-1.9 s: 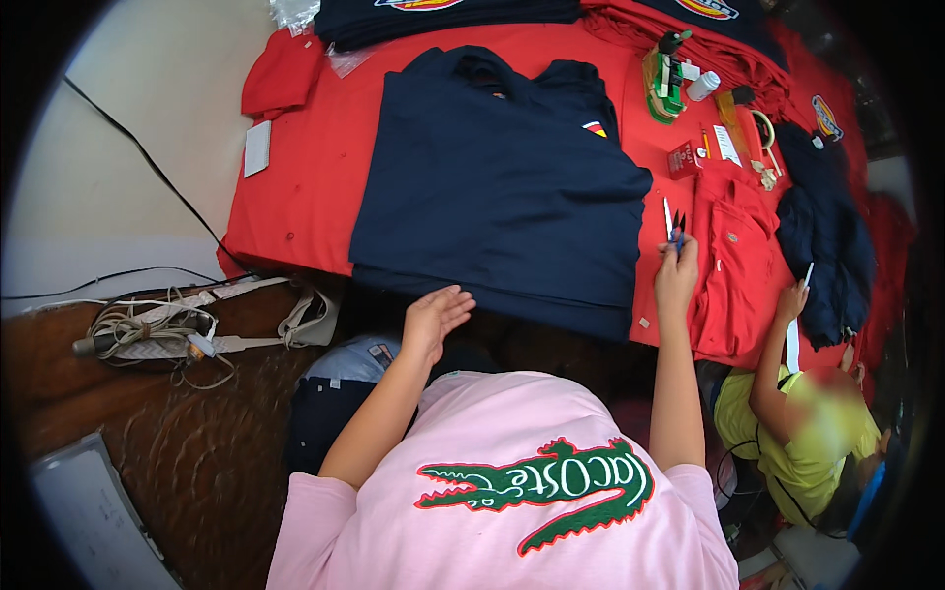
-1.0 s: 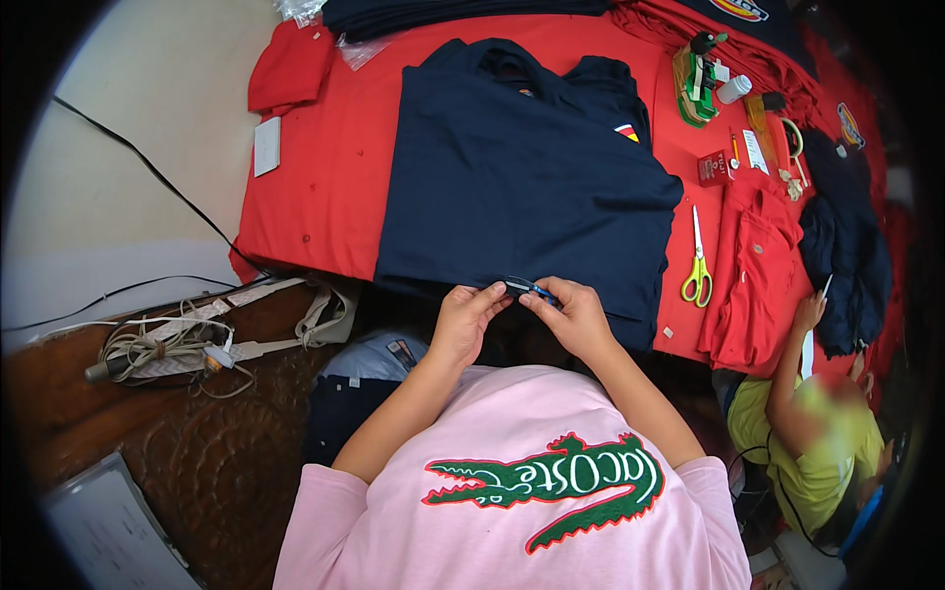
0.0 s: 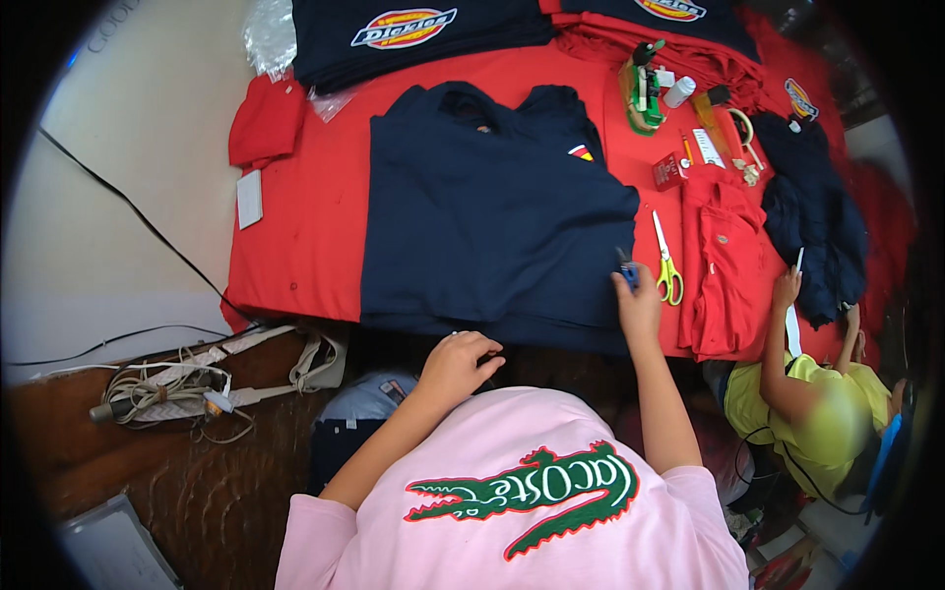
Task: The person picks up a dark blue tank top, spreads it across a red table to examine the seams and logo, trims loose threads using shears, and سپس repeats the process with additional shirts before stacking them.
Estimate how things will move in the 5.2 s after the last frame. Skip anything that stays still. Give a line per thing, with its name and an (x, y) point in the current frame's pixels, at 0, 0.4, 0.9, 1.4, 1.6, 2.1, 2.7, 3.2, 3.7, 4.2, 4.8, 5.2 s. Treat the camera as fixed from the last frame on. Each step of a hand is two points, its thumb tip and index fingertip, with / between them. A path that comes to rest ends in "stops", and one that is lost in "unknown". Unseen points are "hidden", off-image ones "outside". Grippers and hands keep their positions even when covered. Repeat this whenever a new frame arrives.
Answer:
navy Dickies tank top: (499, 221) (502, 213) (505, 200) (494, 181) (505, 169) outside (483, 124) (470, 110) (478, 255) (488, 248) (487, 236) (487, 230)
blue thread snips: (628, 271) (652, 282) stops
left hand: (497, 356)/(495, 346) (498, 304)/(506, 283) (502, 288)/(497, 287) (523, 142)/(581, 163) (234, 280)/(233, 277) (58, 305)/(60, 282) unknown
right hand: (615, 275)/(626, 270) (628, 295)/(630, 286) (549, 315)/(562, 289) (637, 178)/(647, 153) (612, 177)/(617, 151) (724, 76)/(723, 40) unknown

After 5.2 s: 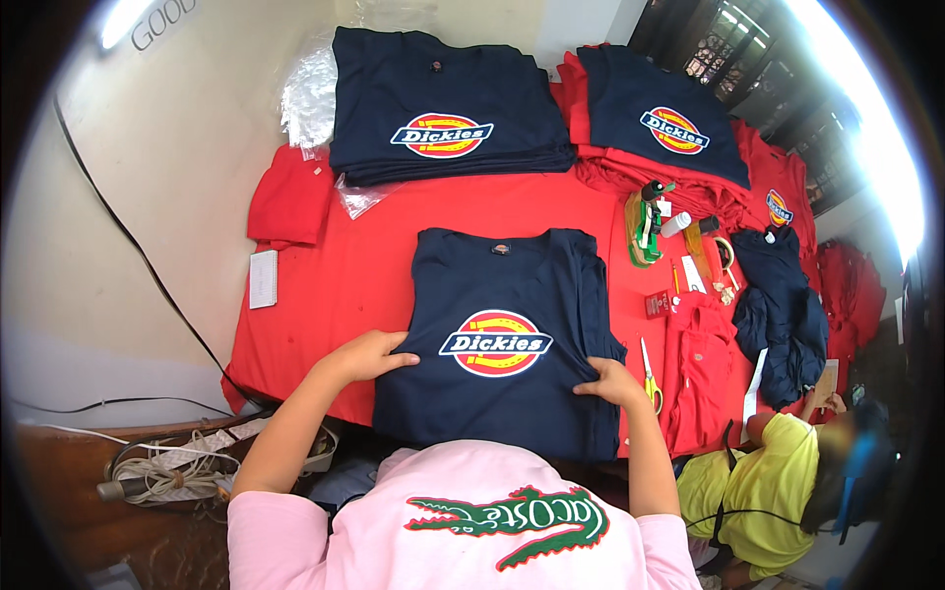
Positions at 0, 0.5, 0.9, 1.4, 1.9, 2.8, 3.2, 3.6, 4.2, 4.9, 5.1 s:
navy Dickies tank top: (496, 354) (490, 382) (496, 375) (544, 479) (588, 562) (564, 514) (545, 414) (515, 360) (495, 356) (499, 362) (503, 360)
left hand: (413, 361)/(402, 351) (410, 328)/(412, 340) (404, 317)/(441, 322) (454, 476)/(503, 510) (560, 527)/(569, 531) (328, 446)/(353, 437) (269, 247)/(410, 261) (325, 198)/(421, 214) (376, 335)/(388, 340) (394, 394)/(408, 367) (392, 394)/(408, 374)
right hand: (576, 390)/(578, 368) (572, 353)/(573, 354) (599, 301)/(554, 301) (673, 438)/(647, 427) (643, 569)/(618, 563) (675, 526)/(641, 527) (729, 315)/(659, 309) (673, 229)/(604, 242) (583, 369)/(581, 363) (589, 417)/(595, 399) (588, 410)/(591, 401)

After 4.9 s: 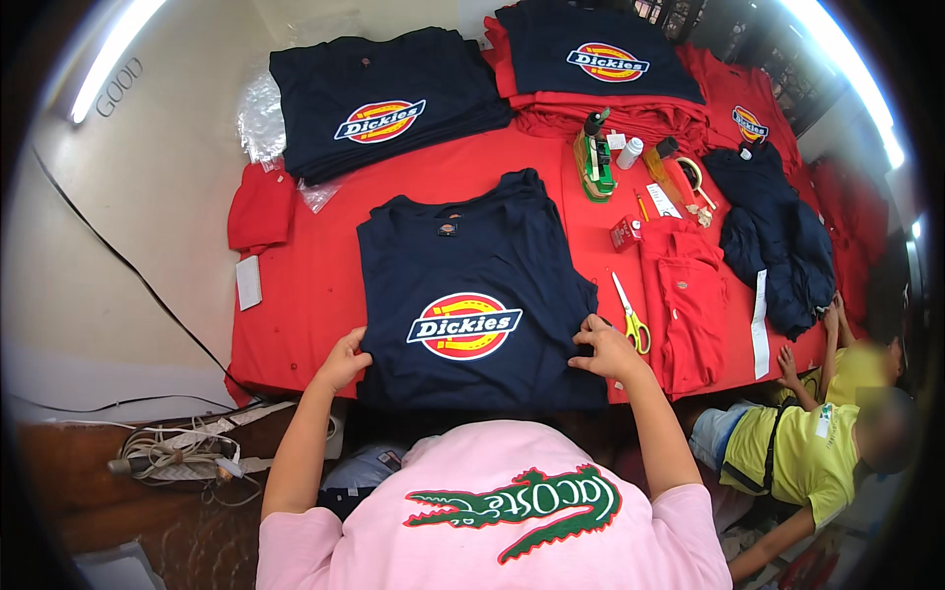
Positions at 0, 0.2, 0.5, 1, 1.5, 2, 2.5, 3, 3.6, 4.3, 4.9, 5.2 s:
navy Dickies tank top: (470, 317) (475, 315) (479, 329) (474, 339) (467, 411) (436, 159) (465, 326) stops
left hand: (373, 360)/(384, 334) (373, 362)/(387, 341) (341, 363)/(350, 345) (273, 323)/(266, 308) (243, 394)/(237, 396) (177, 181)/(189, 167) (342, 388)/(346, 385) (355, 337)/(352, 328) (378, 262)/(400, 275) (367, 238)/(356, 241) (359, 364)/(355, 357) (350, 376)/(340, 376)
right hand: (573, 364)/(578, 344) (572, 357)/(576, 348) (613, 348)/(621, 342) (680, 285)/(685, 278) (694, 367)/(700, 352) (710, 121)/(697, 94) (586, 367)/(587, 357) (578, 334)/(588, 328) (534, 254)/(541, 261) (551, 226)/(548, 233) (585, 347)/(589, 347) (585, 360)/(605, 358)

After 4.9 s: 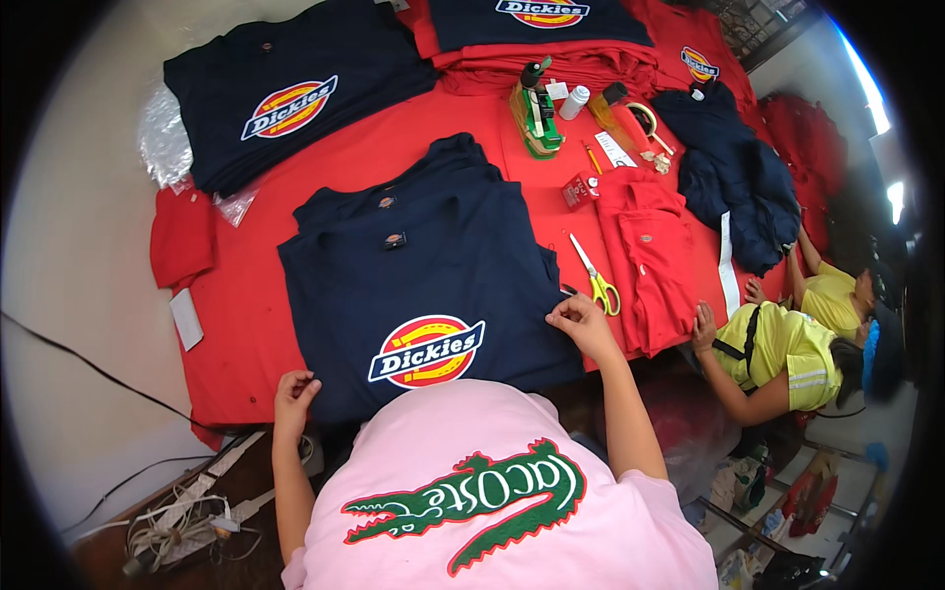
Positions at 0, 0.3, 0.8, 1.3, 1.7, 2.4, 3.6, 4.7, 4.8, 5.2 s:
left hand: (317, 383)/(311, 376) (311, 397)/(301, 400) (334, 415)/(314, 377) (397, 365)/(373, 330) (375, 303)/(343, 267) (368, 270)/(337, 235) (412, 280)/(408, 281) (334, 328)/(332, 310) (324, 319)/(323, 304) (322, 304)/(320, 301)
right hand: (549, 318)/(553, 316) (551, 331)/(572, 325) (561, 365)/(561, 320) (487, 327)/(485, 295) (468, 280)/(480, 243) (430, 233)/(451, 191) (600, 368)/(615, 342) (425, 279)/(423, 274) (423, 280)/(422, 276) (424, 280)/(429, 281)

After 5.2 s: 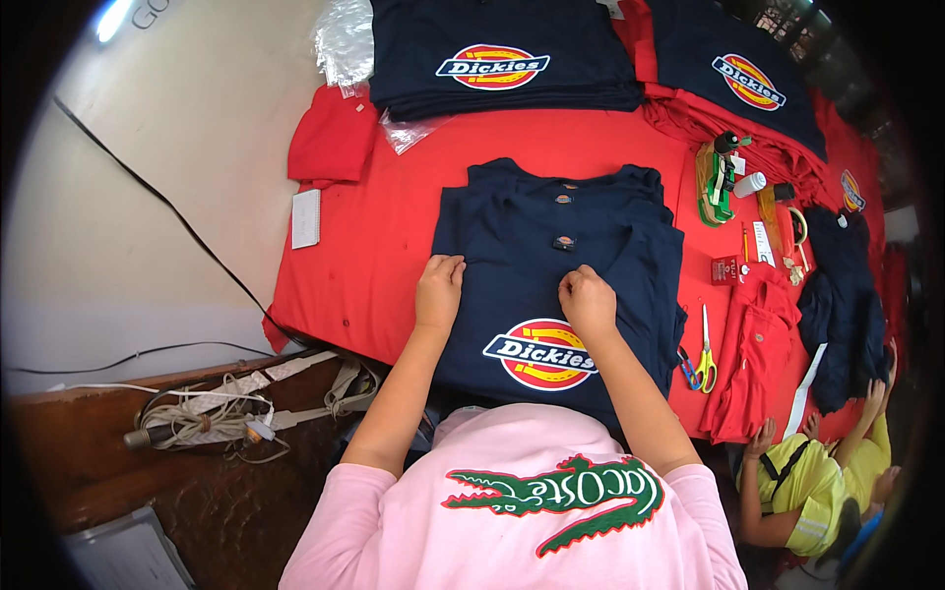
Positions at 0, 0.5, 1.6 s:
left hand: (461, 263)/(459, 259) (378, 232)/(373, 229) (552, 313)/(562, 271)
right hand: (566, 285)/(570, 288) (641, 281)/(641, 279) (559, 295)/(563, 284)

